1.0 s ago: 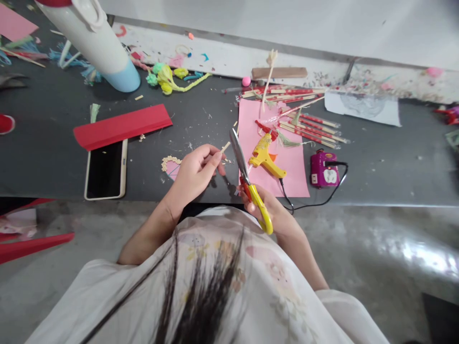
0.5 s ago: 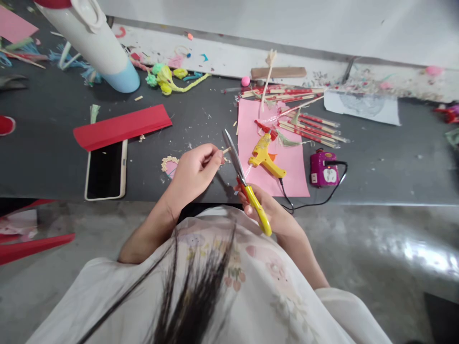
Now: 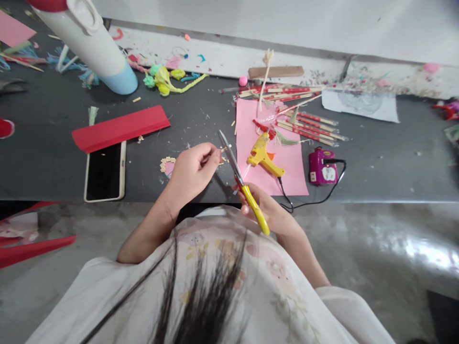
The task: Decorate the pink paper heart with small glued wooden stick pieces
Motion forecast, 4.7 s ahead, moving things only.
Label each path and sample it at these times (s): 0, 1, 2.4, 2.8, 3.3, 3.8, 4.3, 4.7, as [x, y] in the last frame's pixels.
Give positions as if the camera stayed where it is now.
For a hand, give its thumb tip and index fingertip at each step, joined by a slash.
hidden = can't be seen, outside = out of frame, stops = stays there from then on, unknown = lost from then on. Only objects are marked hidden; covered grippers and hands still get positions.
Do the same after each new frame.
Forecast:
left hand: [219, 152]/[217, 165] [215, 153]/[212, 164] [218, 154]/[220, 156] [216, 155]/[221, 157] [211, 155]/[218, 153] [214, 150]/[219, 156] [212, 143]/[207, 159] [209, 148]/[205, 163]
right hand: [233, 211]/[235, 193] [234, 198]/[232, 189] [229, 210]/[236, 190] [229, 210]/[236, 191] [237, 202]/[234, 187] [237, 200]/[230, 190] [241, 197]/[228, 190] [227, 204]/[232, 192]

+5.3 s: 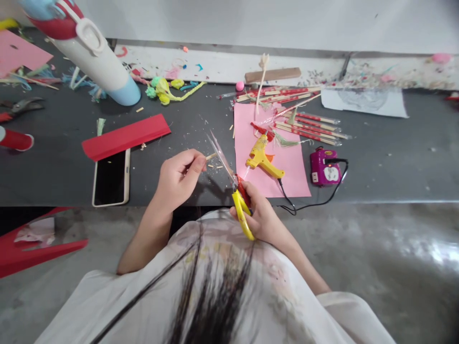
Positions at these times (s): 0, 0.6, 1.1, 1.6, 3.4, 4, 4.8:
yellow and red handled scissors: [237, 188] [237, 189] [237, 189] [238, 189] hidden hidden [234, 169]
thin wooden stick: [211, 157] [211, 156] [212, 156] [212, 156] [212, 128] stops
left hand: [205, 156]/[203, 171] [206, 156]/[204, 170] [206, 156]/[205, 170] [206, 156]/[205, 170] [268, 186]/[261, 188] [264, 184]/[260, 189] [227, 164]/[237, 161]

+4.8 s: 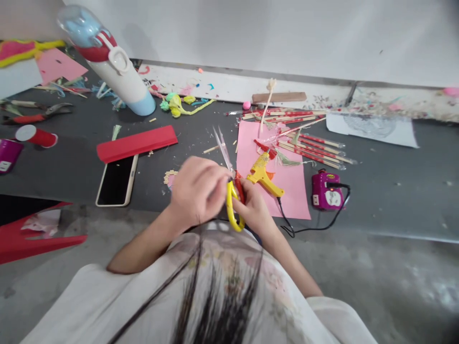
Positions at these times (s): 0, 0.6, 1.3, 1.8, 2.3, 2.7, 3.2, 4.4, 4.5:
yellow and red handled scissors: [232, 183] [247, 198] [249, 206] [250, 208] [250, 209] [246, 209] [242, 212] [236, 215] [236, 215]
thin wooden stick: [211, 149] [223, 179] [225, 188] [226, 191] [227, 192] [224, 189] [220, 193] [212, 200] [212, 200]
left hand: [222, 180]/[232, 179] [220, 181]/[219, 191] [224, 189]/[219, 200] [224, 193]/[220, 203] [225, 194]/[222, 202] [224, 194]/[220, 203] [220, 198]/[216, 209] [212, 202]/[209, 210] [211, 201]/[206, 212]
right hand: [224, 195]/[224, 185] [241, 216]/[247, 204] [238, 221]/[251, 205] [234, 229]/[248, 204] [235, 230]/[246, 207] [237, 226]/[245, 215] [235, 229]/[242, 220] [232, 232]/[242, 222] [231, 232]/[243, 223]

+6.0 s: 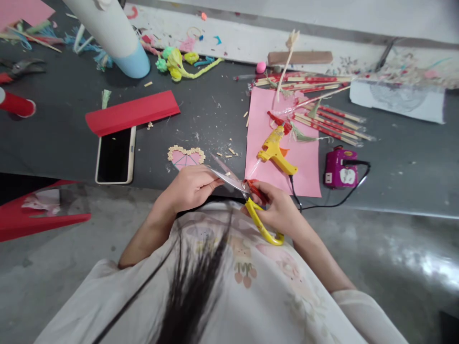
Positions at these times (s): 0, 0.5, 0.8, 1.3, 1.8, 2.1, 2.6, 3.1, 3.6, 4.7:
thin wooden stick: [224, 178] [227, 173] [227, 172] [228, 174] [229, 174] [228, 177] [228, 177] [233, 174] stops
left hand: [224, 179]/[212, 195] [227, 176]/[220, 185] [224, 176]/[223, 185] [229, 178]/[223, 190] [228, 177]/[220, 191] [229, 180]/[215, 197] [231, 180]/[214, 199] [231, 181]/[227, 184] [232, 184]/[222, 195] [233, 182]/[228, 190]
right hand: [242, 211]/[247, 198] [241, 208]/[248, 196] [241, 209]/[249, 194] [241, 208]/[254, 199] [242, 207]/[254, 199] [241, 210]/[248, 195] [243, 210]/[257, 202] [244, 205]/[260, 201] [243, 208]/[253, 195] [242, 206]/[255, 193]

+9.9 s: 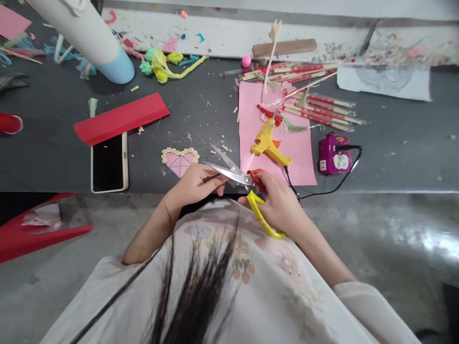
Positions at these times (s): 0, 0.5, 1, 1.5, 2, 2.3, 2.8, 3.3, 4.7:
left hand: [232, 180]/[225, 191] [226, 173]/[224, 181] [224, 174]/[221, 185] [226, 176]/[221, 191] [225, 176]/[220, 191] [226, 176]/[221, 187] [224, 176]/[223, 181] [225, 177]/[220, 192] [225, 175]/[220, 190]
right hand: [239, 195]/[254, 189] [243, 200]/[251, 188] [238, 208]/[248, 184] [237, 212]/[247, 181] [243, 205]/[250, 190] [243, 204]/[258, 196] [242, 202]/[252, 189] [243, 203]/[249, 184] [242, 203]/[249, 185]

